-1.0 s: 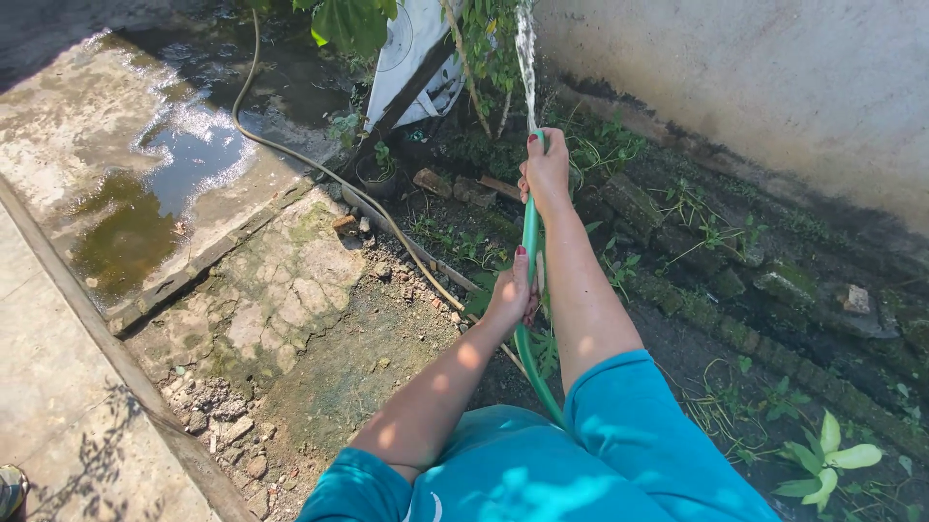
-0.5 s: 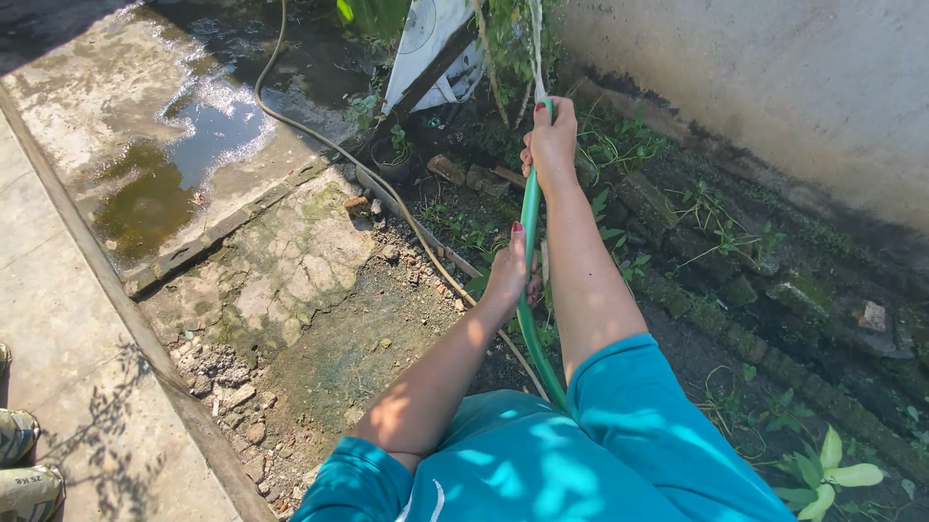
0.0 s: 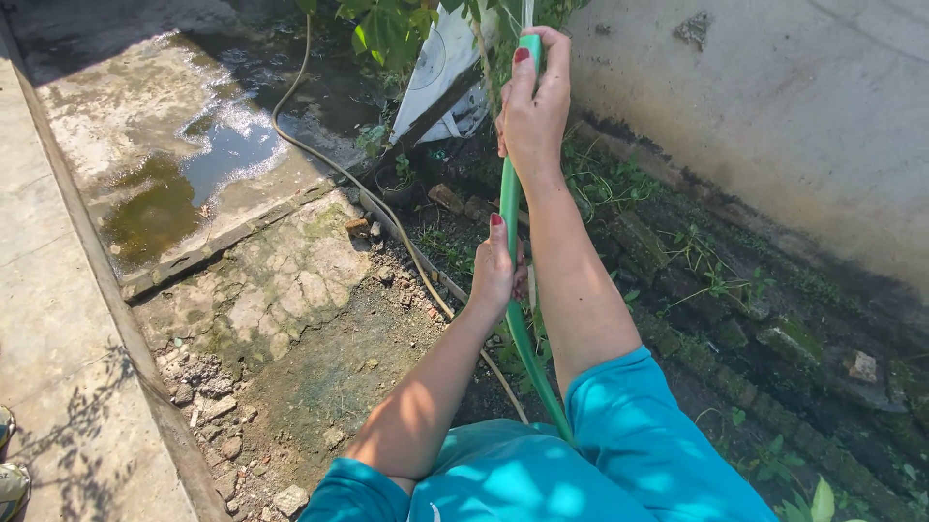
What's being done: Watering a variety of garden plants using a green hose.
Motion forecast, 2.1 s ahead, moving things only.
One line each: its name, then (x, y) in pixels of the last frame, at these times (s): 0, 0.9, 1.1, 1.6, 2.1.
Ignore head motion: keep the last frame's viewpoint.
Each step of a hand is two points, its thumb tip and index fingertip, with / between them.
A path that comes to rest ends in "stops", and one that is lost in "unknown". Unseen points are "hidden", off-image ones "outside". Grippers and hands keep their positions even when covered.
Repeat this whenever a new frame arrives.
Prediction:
green garden hose: (509, 203) (475, 313) (486, 302) (562, 257) (569, 260)
left hand: (493, 218)/(517, 260) (452, 323)/(490, 364) (464, 324)/(499, 364) (547, 299)/(573, 344) (556, 284)/(577, 334)
right hand: (523, 53)/(523, 40) (478, 116)/(482, 104) (496, 100)/(499, 108) (566, 67)/(555, 94) (595, 43)/(586, 67)

